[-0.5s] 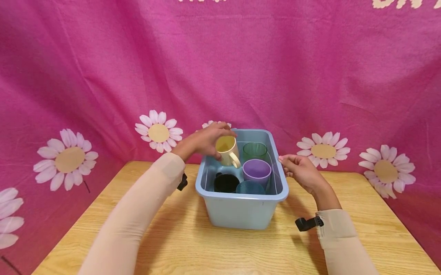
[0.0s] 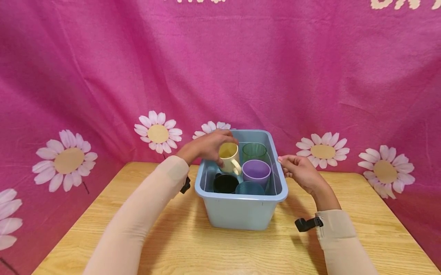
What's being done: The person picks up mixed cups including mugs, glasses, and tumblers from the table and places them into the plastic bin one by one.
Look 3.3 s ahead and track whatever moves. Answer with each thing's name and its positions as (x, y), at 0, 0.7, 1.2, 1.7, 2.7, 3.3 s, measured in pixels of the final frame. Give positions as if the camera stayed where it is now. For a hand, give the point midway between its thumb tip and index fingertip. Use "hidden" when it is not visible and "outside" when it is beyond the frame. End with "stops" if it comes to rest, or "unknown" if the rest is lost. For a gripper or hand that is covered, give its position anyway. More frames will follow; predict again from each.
pale yellow mug: (229, 157) (230, 161) (231, 163) (230, 165) stops
left hand: (234, 155) (235, 162) (234, 164) stops

